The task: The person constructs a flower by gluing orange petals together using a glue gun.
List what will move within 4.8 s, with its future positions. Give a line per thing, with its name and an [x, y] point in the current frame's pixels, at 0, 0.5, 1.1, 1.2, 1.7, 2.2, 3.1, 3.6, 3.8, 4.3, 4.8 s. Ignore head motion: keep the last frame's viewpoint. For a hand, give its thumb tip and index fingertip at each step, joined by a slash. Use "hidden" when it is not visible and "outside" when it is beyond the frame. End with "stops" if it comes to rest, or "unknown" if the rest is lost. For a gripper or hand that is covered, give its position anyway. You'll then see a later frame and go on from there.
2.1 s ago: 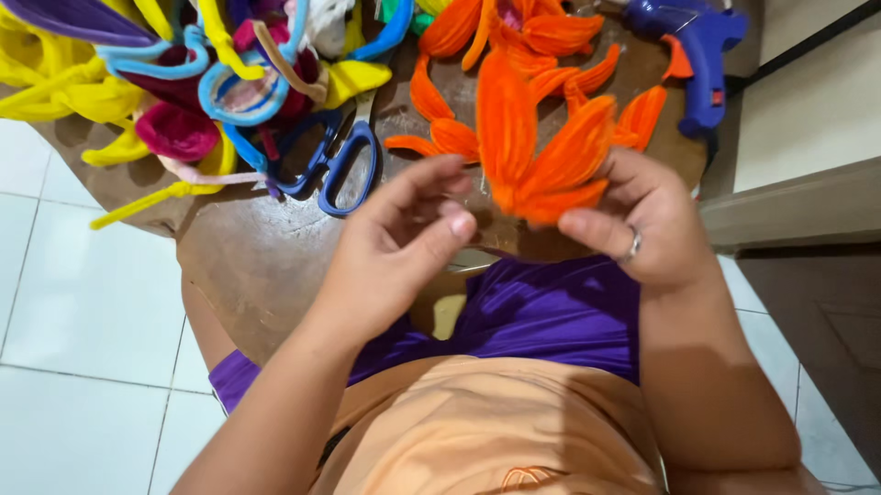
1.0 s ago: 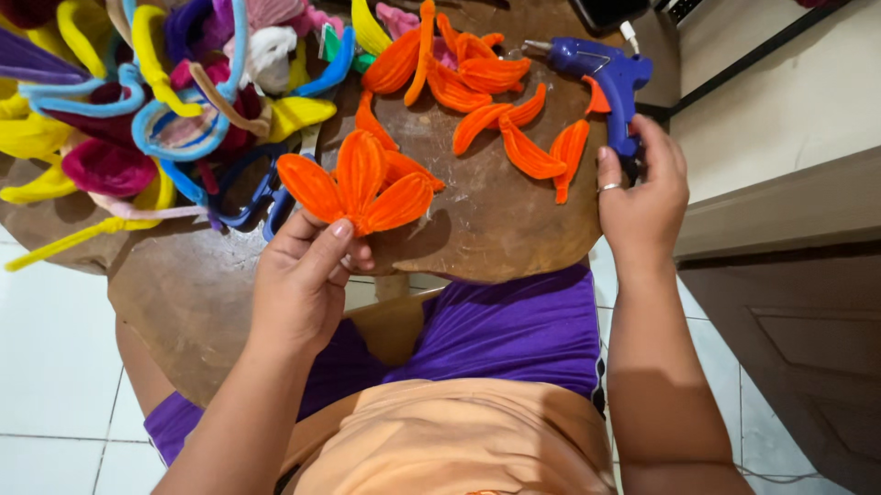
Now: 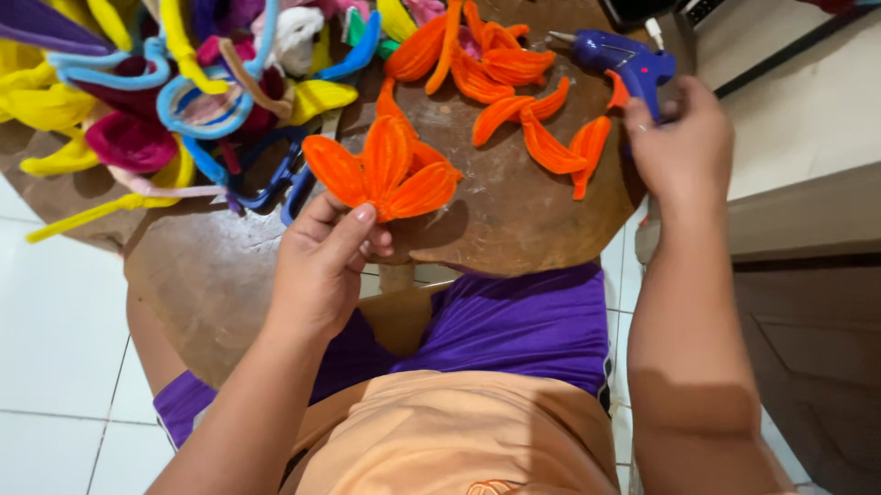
orange pipe-cleaner flower: [381, 176] [337, 168] [363, 176] [357, 188] [339, 192] [332, 149] [342, 157] [354, 178] [389, 200] [394, 204] [386, 199]
blue glue gun: [629, 66] [781, 43] [582, 262] [557, 255] [556, 279] [572, 281] [558, 285] [545, 288] [537, 305] stops
left hand: [367, 211]/[366, 206] [344, 212]/[351, 196] [353, 235]/[354, 259] [364, 237]/[372, 242] [352, 244]/[348, 242] [342, 202]/[335, 187] [353, 208]/[343, 194] [361, 232]/[360, 227] [389, 249]/[399, 254] [403, 257]/[408, 253] [401, 256]/[403, 250]
right hand: [636, 102]/[681, 81] [779, 83]/[751, 80] [607, 311]/[542, 264] [585, 302]/[523, 266] [567, 324]/[517, 288] [579, 304]/[541, 310] [576, 307]/[555, 339] [561, 315]/[545, 348] [550, 330]/[538, 363] [544, 333]/[532, 365] [541, 332]/[532, 356]

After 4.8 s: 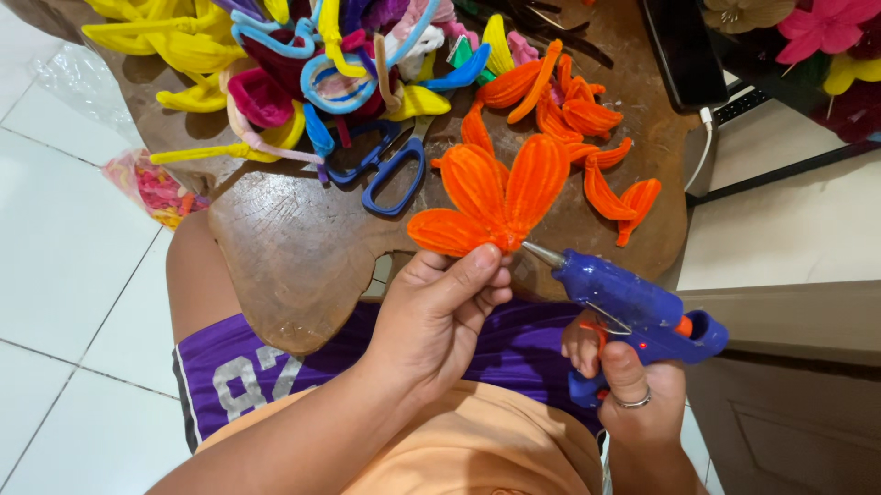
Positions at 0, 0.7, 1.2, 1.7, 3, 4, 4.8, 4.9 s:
orange pipe-cleaner flower: [489, 201] [495, 200] [488, 199] [484, 198] [487, 196] [496, 208] [339, 103] [363, 143]
blue glue gun: [632, 312] [647, 314] [636, 320] [629, 322] [629, 326] [636, 330] [799, 219] [781, 182]
left hand: [490, 253]/[491, 249] [494, 256]/[494, 249] [488, 254]/[489, 247] [487, 254]/[488, 247] [485, 247]/[472, 244] [472, 242]/[464, 263] [336, 189]/[351, 184] [351, 216]/[365, 214]
right hand: [615, 342]/[588, 368] [625, 341]/[591, 348] [609, 348]/[591, 358] [603, 349]/[583, 364] [594, 351]/[614, 325] [593, 354]/[619, 332] [774, 241]/[736, 248] [755, 207]/[746, 205]

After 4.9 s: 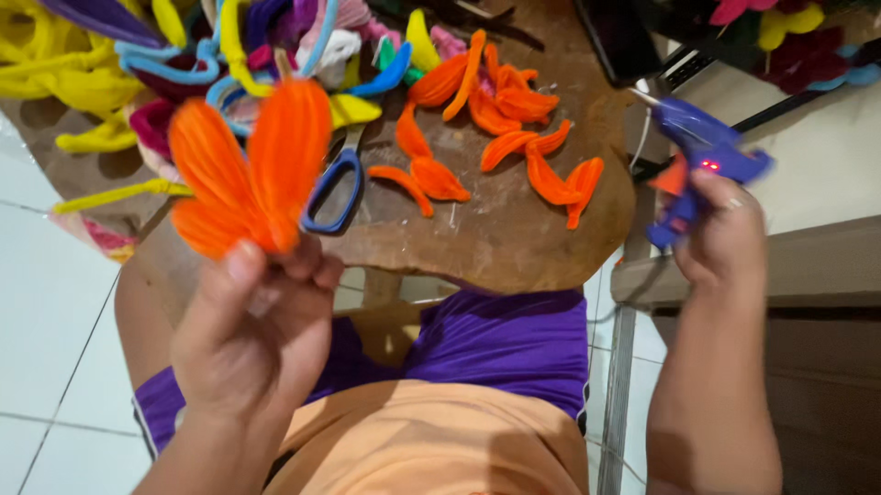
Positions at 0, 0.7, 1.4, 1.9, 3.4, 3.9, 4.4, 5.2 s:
orange pipe-cleaner flower: [252, 172] [346, 245] [298, 250] [334, 222] [415, 188] [427, 189] [425, 197] [429, 203]
blue glue gun: [702, 151] [615, 130] stops
orange pipe-cleaner petal: [438, 179] [438, 179] [438, 179] [436, 164] [469, 207] [486, 210] [494, 218] [496, 225]
left hand: [250, 251]/[270, 245] [344, 308]/[353, 302] [306, 301]/[313, 300] [345, 275]/[337, 252] [419, 232]/[406, 219] [436, 239]/[421, 222] [436, 243]/[430, 226] [438, 254]/[440, 242]
right hand: [695, 174]/[688, 172] [639, 119]/[652, 117] [657, 138]/[661, 137] [452, 189]/[462, 169] [482, 226]/[481, 216] [488, 232]/[499, 219] [478, 243]/[496, 227] [477, 250]/[498, 242]

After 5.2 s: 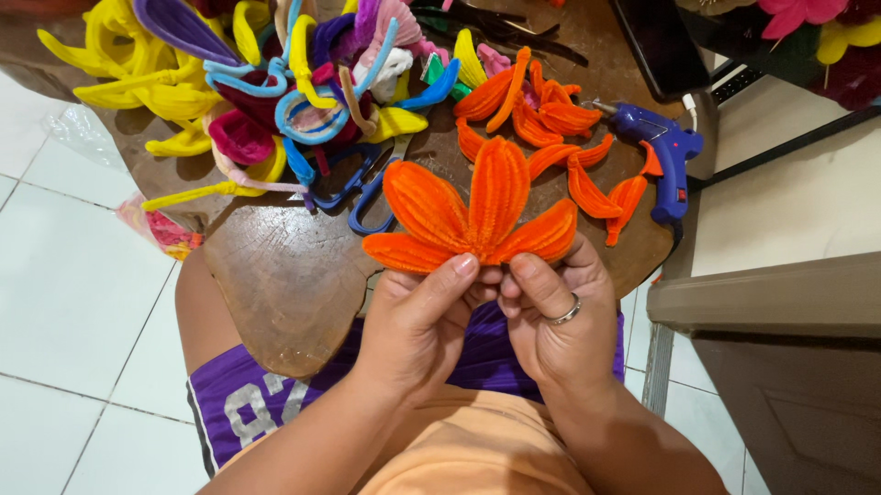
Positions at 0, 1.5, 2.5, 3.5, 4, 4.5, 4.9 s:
orange pipe-cleaner flower: [471, 213] [460, 222] [466, 233] [468, 233] [469, 254] [478, 268] [472, 252]
orange pipe-cleaner petal: [541, 235] [532, 251] [544, 263] [547, 260] [551, 258] [564, 260] [556, 267]
left hand: [478, 262]/[480, 250] [482, 260]/[478, 251] [477, 271]/[469, 244] [490, 274]/[480, 248] [496, 292]/[482, 270] [504, 294]/[492, 287] [488, 288]/[482, 291]
right hand: [514, 260]/[535, 253] [532, 270]/[517, 246] [567, 255]/[544, 245] [536, 283]/[533, 266] [540, 278]/[529, 258] [552, 277]/[537, 233] [555, 285]/[551, 266]

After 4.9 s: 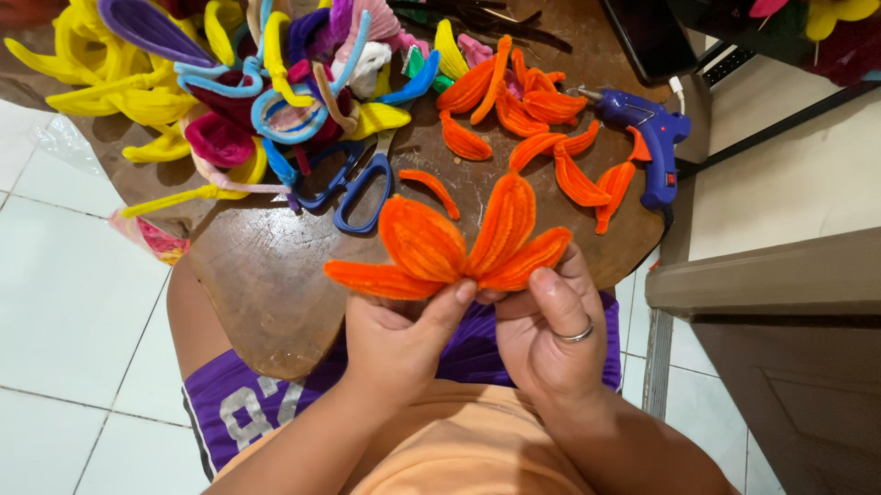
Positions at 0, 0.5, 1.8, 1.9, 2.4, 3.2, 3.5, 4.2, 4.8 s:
orange pipe-cleaner flower: [454, 247] [457, 248] [470, 231] [472, 232] [478, 239] [479, 241] [471, 241] [501, 303] [480, 290]
orange pipe-cleaner petal: [530, 260] [531, 268] [542, 243] [545, 245] [551, 241] [556, 260] [545, 268] [566, 262] [518, 268]
left hand: [471, 283]/[467, 286] [470, 281]/[467, 271] [467, 272]/[470, 264] [463, 275]/[468, 274] [476, 282]/[484, 266] [496, 309]/[499, 297] [495, 317]/[494, 303] [396, 360]/[437, 232] [495, 333]/[498, 327]
right hand: [539, 277]/[535, 258] [548, 278]/[532, 231] [493, 271]/[512, 251] [495, 273]/[513, 255] [505, 278]/[517, 261] [499, 282]/[512, 253] [489, 279]/[496, 258] [531, 317]/[539, 280] [503, 325]/[514, 289]

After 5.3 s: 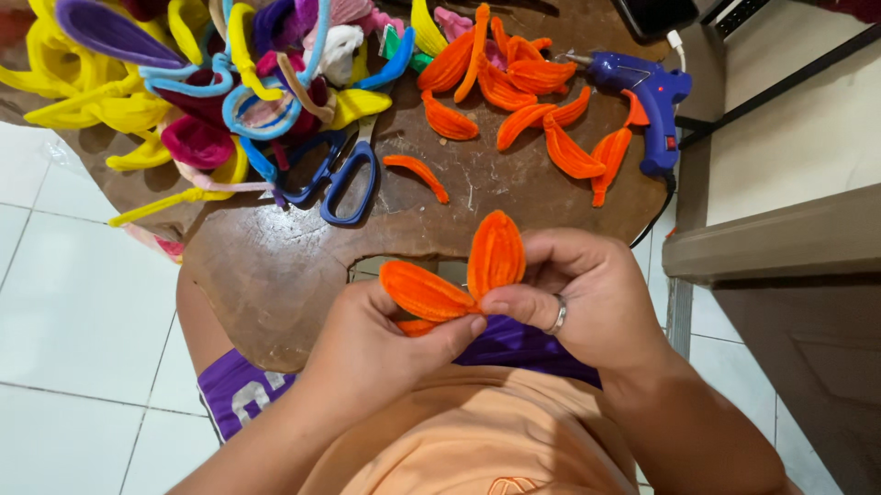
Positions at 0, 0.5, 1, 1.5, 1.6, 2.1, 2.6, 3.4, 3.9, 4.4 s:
orange pipe-cleaner flower: [457, 282] [451, 287] [450, 299] [424, 300] [415, 289] [395, 273] [385, 284] stops
blue glue gun: [650, 92] [650, 92] [650, 92] [644, 88] [649, 80] [796, 185] [603, 326] [597, 334] [591, 333] [611, 333]
orange pipe-cleaner petal: [496, 256] [491, 263] [485, 275] [455, 277] [443, 268] [394, 234] [374, 238] stops
left hand: [480, 323]/[477, 316] [485, 335]/[475, 322] [481, 340]/[476, 332] [459, 335]/[450, 332] [452, 329]/[444, 327] [422, 304]/[420, 304] [404, 312]/[403, 309] [411, 312]/[411, 308] stops
right hand: [489, 303]/[494, 278] [485, 310]/[491, 288] [484, 328]/[484, 285] [660, 116]/[680, 101] [659, 113]/[674, 103] [772, 232]/[741, 163] [599, 369]/[567, 339] [585, 374]/[575, 379] [580, 373]/[571, 375] [619, 380]/[598, 274]

